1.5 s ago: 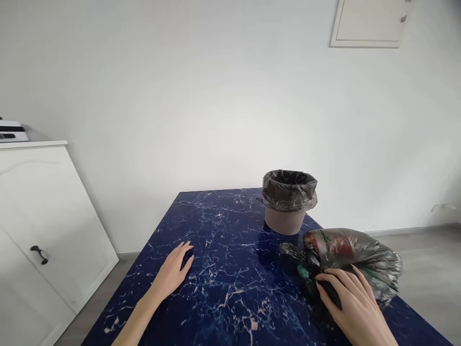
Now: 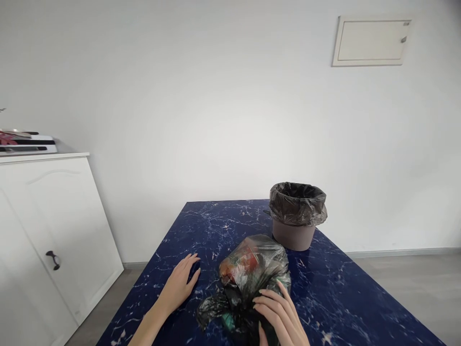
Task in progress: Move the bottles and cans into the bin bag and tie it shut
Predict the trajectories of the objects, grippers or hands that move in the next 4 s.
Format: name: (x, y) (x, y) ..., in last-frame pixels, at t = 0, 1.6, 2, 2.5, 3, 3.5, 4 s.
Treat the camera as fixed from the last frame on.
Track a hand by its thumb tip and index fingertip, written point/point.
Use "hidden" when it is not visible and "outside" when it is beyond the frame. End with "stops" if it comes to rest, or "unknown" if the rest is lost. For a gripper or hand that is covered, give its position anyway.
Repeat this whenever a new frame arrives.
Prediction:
black plastic bin bag: hidden hidden (253, 285) (253, 285) (261, 282) (259, 280) (270, 291)
left hand: (200, 271)/(201, 261) (200, 271)/(203, 260) (201, 272)/(206, 264) (205, 272)/(210, 269) (248, 310)/(245, 294) (217, 284)/(214, 277) (207, 321)/(210, 298)

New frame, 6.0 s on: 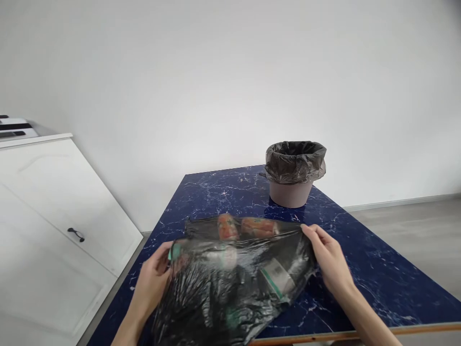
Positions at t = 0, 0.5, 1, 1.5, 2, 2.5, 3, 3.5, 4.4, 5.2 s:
black plastic bin bag: (234, 277) (255, 275) (254, 276) (260, 276) (260, 280) (255, 275) (251, 280) (250, 279) (250, 279) (255, 277)
clear water bottle with teal cap: (209, 257) (153, 219) (160, 214) stops
clear water bottle with teal cap: (267, 288) (267, 288) (267, 288) (267, 288) (275, 299) (258, 293) (190, 262) (140, 240) (148, 227) (148, 227)
left hand: (179, 248)/(176, 243) (147, 197)/(142, 196) (164, 206)/(141, 202) (217, 293)/(235, 289) outside/(232, 273) (227, 338)/(239, 311) unknown
right hand: (303, 226)/(307, 241) (311, 243)/(314, 255) (307, 252)/(316, 264) (308, 254)/(316, 264) (308, 253)/(317, 266) (308, 253)/(317, 267) (308, 254)/(317, 267) (308, 253)/(316, 266) (307, 253)/(316, 267) (326, 245)/(326, 257)

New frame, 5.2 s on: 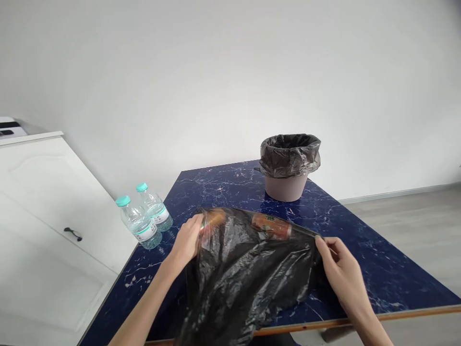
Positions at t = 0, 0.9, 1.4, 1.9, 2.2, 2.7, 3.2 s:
black plastic bin bag: (249, 271) (268, 281) (268, 280) (269, 280) (270, 279) (274, 277) (280, 284)
orange soda can: (212, 222) (181, 213) (182, 219) (173, 216) stops
left hand: (208, 230)/(206, 216) (193, 216)/(176, 209) (193, 227)/(171, 220) (191, 229)/(186, 222) (200, 273)/(208, 267) (226, 264)/(219, 239) (241, 308)/(263, 282)
right hand: (317, 238)/(318, 249) (334, 237)/(333, 247) (330, 237)/(328, 247) (328, 239)/(328, 250) (327, 237)/(326, 246) stops

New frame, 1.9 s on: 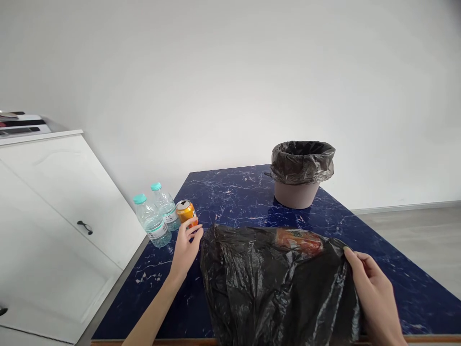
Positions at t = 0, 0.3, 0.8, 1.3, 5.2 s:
black plastic bin bag: (279, 285) (281, 284) (286, 282) (292, 290) (274, 287)
orange soda can: (299, 242) (299, 242) (299, 242) (299, 242) (283, 244)
left hand: (203, 228)/(197, 221) (211, 273)/(219, 267) (237, 266)/(232, 239) (252, 311)/(275, 286) (276, 253)/(273, 232)

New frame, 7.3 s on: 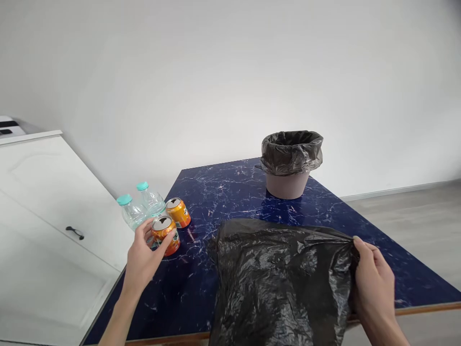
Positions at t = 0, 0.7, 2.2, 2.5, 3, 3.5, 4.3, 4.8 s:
black plastic bin bag: (282, 284) hidden (247, 279) (243, 273) (252, 279) (262, 262) (259, 252) (258, 245)
left hand: (174, 230)/(154, 219) (178, 243)/(160, 227) (245, 242)/(240, 225) (261, 263)/(256, 237) outside/(214, 291) (195, 255)/(197, 252) (265, 243)/(260, 223) (233, 233)/(232, 218)

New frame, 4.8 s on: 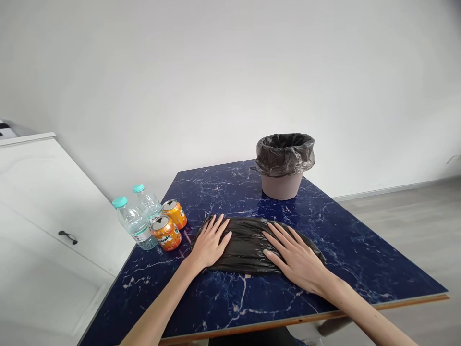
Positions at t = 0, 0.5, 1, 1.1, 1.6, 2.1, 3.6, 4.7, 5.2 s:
black plastic bin bag: (254, 246) (254, 246) (251, 247) (249, 246) (248, 270) (267, 265) (318, 223) (326, 224) (326, 224)
left hand: (229, 234)/(228, 220) (258, 256)/(262, 232) (218, 251)/(222, 231) (215, 256)/(221, 240) (194, 309)/(210, 298) (214, 292)/(226, 273) (224, 244)/(229, 235) (232, 220)/(231, 209) (232, 224)/(232, 211)
right hand: (266, 254)/(261, 232) (267, 255)/(261, 232) (270, 253)/(262, 232) (266, 252)/(260, 232) (215, 330)/(213, 297) (277, 267)/(265, 253) (291, 222)/(299, 211) (234, 219)/(231, 211) (235, 218)/(229, 210)

